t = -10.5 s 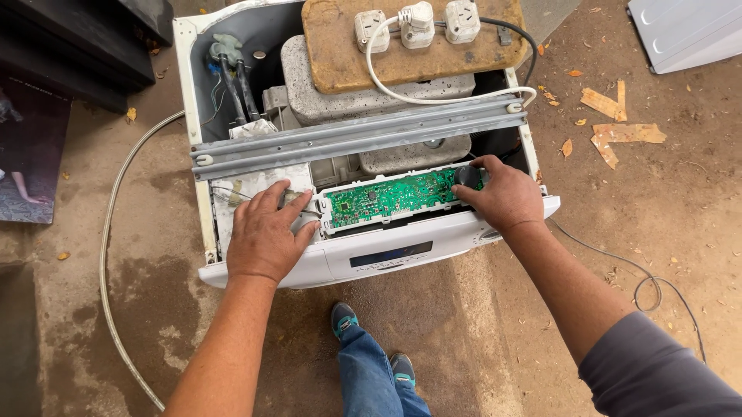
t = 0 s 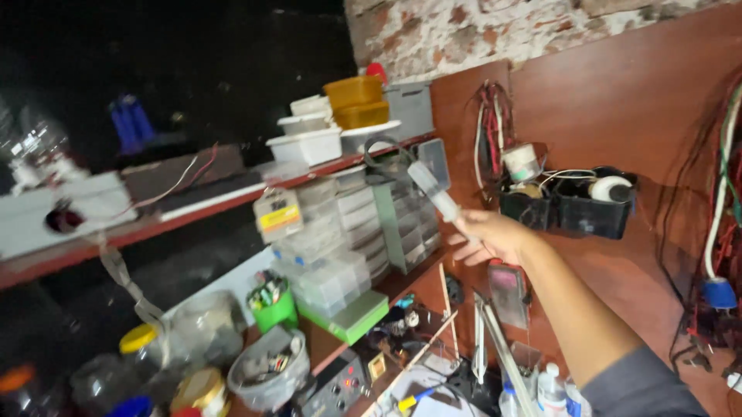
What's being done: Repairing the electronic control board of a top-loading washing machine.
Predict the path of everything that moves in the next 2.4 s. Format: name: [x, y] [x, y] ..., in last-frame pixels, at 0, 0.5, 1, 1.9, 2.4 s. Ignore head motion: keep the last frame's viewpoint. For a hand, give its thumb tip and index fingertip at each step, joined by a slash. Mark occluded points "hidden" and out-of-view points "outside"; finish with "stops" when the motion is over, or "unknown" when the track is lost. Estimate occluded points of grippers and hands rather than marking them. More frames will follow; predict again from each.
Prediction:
plastic syringe with black rubber tube: [427, 183] outside hidden hidden hidden
right hand: [455, 218]/[454, 210] outside unknown

